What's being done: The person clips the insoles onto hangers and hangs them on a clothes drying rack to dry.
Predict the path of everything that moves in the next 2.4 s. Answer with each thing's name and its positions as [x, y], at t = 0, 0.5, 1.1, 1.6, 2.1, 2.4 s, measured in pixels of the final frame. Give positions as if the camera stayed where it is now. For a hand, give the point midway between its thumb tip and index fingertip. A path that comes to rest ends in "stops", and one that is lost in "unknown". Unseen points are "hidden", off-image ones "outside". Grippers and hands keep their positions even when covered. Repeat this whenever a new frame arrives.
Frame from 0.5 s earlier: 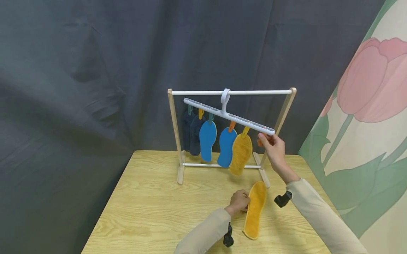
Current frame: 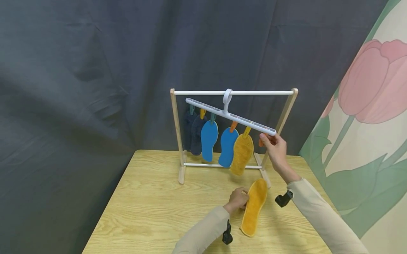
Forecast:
yellow fuzzy insole: [254, 207] [254, 204] [255, 197] [252, 196] [254, 193] [253, 189]
left hand: [253, 196] [254, 193] [254, 187] [252, 185] [254, 183] [253, 179]

